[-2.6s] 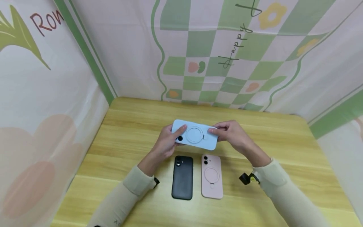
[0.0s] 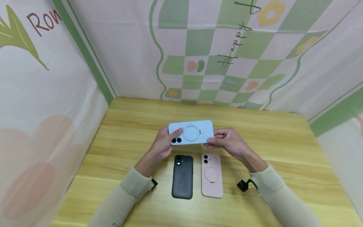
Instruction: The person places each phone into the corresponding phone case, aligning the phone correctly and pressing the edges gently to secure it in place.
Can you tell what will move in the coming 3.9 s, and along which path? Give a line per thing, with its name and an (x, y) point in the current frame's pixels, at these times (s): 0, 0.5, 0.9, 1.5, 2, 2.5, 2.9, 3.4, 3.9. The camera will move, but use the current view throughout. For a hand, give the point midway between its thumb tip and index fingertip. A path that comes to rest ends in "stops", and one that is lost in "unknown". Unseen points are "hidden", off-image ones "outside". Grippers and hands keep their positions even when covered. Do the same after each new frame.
phone in light blue case: (191, 132) (191, 133) (194, 141) (192, 145) (188, 135) (178, 138) (169, 152) (156, 163) (155, 167)
left hand: (189, 127) (189, 127) (194, 133) (194, 137) (187, 127) (182, 134) (174, 146) (163, 158) (162, 162)
right hand: (214, 140) (215, 141) (215, 137) (215, 145) (210, 139) (197, 145) (184, 150) (172, 164) (170, 168)

